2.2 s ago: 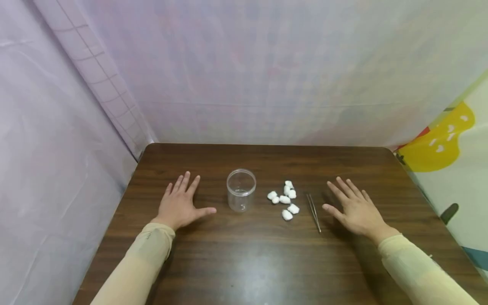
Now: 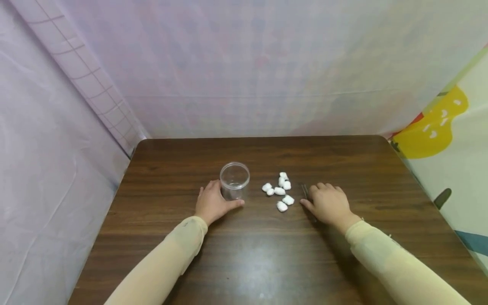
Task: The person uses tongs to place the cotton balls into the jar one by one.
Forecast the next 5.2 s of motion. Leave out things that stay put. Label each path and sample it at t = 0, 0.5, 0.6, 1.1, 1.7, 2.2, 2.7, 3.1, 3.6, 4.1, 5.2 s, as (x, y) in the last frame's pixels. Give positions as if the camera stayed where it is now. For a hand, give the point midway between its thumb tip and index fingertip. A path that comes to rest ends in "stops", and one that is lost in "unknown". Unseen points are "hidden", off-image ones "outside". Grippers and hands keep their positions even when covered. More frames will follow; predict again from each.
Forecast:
metal tweezers: (307, 197) (306, 192) (307, 190) (305, 184) (305, 188) (299, 194) (298, 200) stops
right hand: (313, 199) (317, 197) (319, 197) (319, 192) (317, 190) (316, 197) (311, 198) stops

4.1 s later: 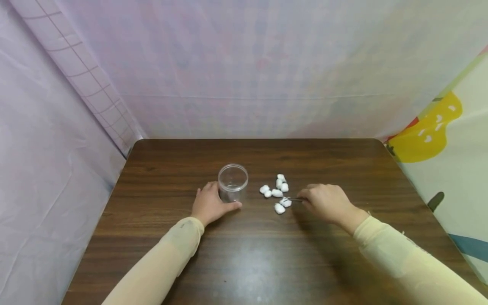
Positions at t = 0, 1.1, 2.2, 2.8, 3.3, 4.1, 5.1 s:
metal tweezers: (294, 199) (294, 201) (279, 172) (247, 172) (248, 174) (285, 183) (287, 201)
white cotton ball: (286, 202) (287, 202) (267, 174) (238, 175) (223, 196) stops
right hand: (307, 199) (307, 200) (290, 173) (261, 172) (261, 173) (294, 183) (299, 202)

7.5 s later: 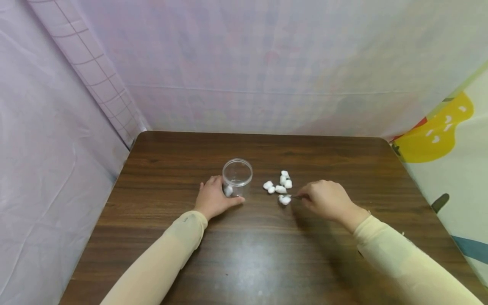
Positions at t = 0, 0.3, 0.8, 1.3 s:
metal tweezers: (293, 196) (292, 186) (273, 161) (253, 166)
white cotton ball: (284, 200) (283, 189) (263, 164) (243, 170)
right hand: (306, 196) (304, 186) (287, 164) (268, 166)

